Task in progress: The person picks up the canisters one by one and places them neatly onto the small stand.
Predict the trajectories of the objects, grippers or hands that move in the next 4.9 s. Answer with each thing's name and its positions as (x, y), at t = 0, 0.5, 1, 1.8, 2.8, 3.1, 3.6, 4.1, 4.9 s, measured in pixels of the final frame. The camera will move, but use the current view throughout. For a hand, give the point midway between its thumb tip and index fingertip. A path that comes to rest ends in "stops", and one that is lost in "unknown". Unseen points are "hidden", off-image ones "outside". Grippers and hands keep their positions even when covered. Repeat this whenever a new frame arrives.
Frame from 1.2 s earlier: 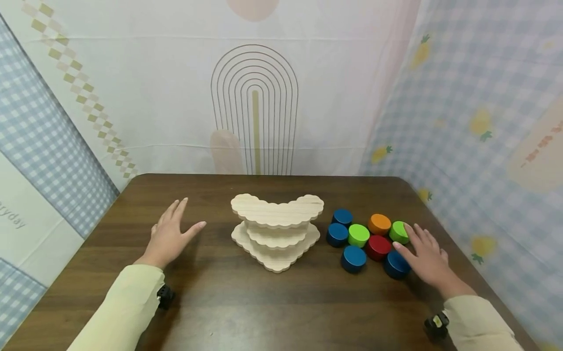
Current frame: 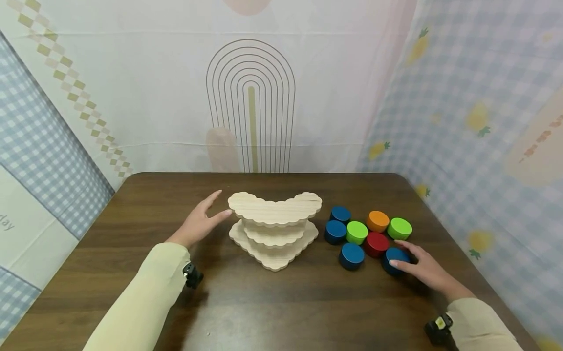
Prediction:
blue round canister: (396, 260) (396, 260) (396, 259) (402, 255) (368, 227) (355, 215) (330, 201) (303, 193) (268, 188)
right hand: (395, 251) (392, 254) (391, 255) (395, 252) (363, 224) (348, 213) (323, 200) (298, 192) (263, 188)

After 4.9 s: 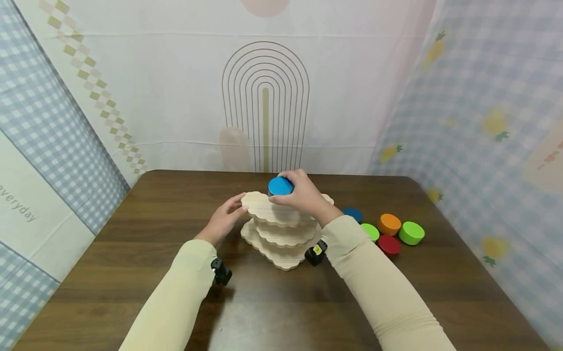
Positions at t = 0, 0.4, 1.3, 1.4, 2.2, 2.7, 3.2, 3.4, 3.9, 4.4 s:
blue round canister: (281, 188) (270, 185) (260, 189) stops
right hand: (276, 188) (266, 186) (256, 187) (256, 187) (289, 193) (326, 203) (355, 212) (364, 216) (380, 223) (384, 230)

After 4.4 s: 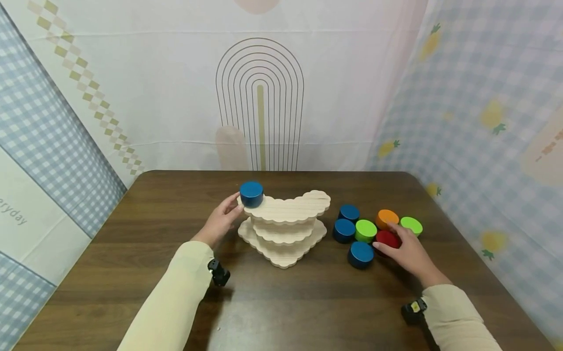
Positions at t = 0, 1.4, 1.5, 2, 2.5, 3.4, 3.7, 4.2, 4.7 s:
red round canister: (387, 241) (389, 241) (389, 241) (384, 231) (368, 218) (326, 201) (313, 197) (293, 200) (278, 202)
right hand: (382, 232) (385, 240) (385, 238) (380, 228) (365, 215) (322, 199) (309, 196) (291, 200) (276, 202)

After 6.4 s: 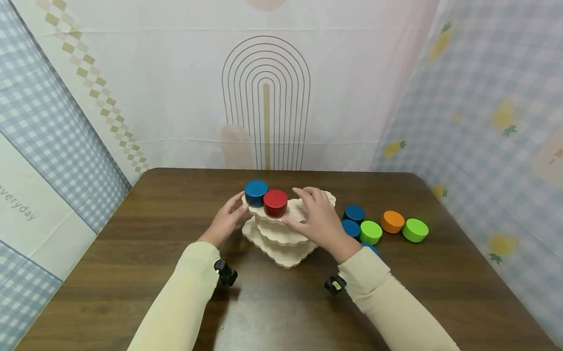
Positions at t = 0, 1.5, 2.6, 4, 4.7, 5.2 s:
blue round canister: (372, 251) (372, 251) (372, 251) (364, 251) (348, 230) (330, 222)
right hand: (291, 205) (347, 230) (361, 246) (357, 248) (343, 226) (326, 218)

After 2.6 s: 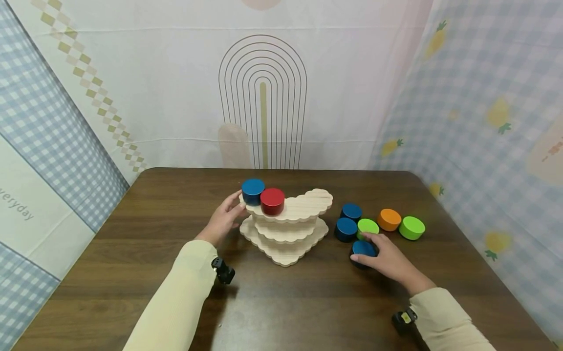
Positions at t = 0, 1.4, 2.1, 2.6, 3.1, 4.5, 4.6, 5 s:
blue round canister: (362, 253) (358, 249) (343, 228) (326, 219) (312, 209) (298, 202) stops
right hand: (358, 244) (354, 246) (339, 224) (323, 217) (309, 207) (296, 201) (296, 201) (305, 201)

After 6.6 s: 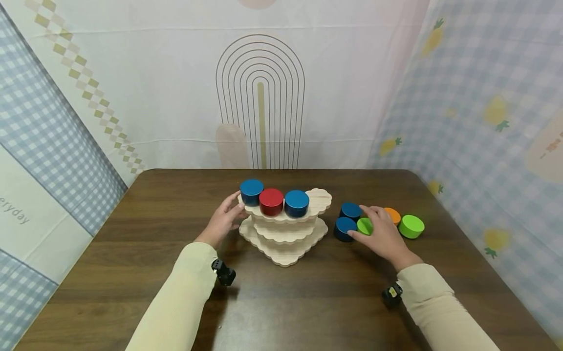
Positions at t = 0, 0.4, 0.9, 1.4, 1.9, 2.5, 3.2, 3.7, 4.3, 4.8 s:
lime green round canister: (365, 227) (365, 227) (365, 227) (367, 228) (368, 229) (370, 223) (362, 210) (348, 203) (332, 195) (325, 193)
right hand: (356, 219) (360, 221) (363, 223) (364, 225) (365, 227) (368, 221) (359, 207) (347, 200) (331, 193) (324, 192)

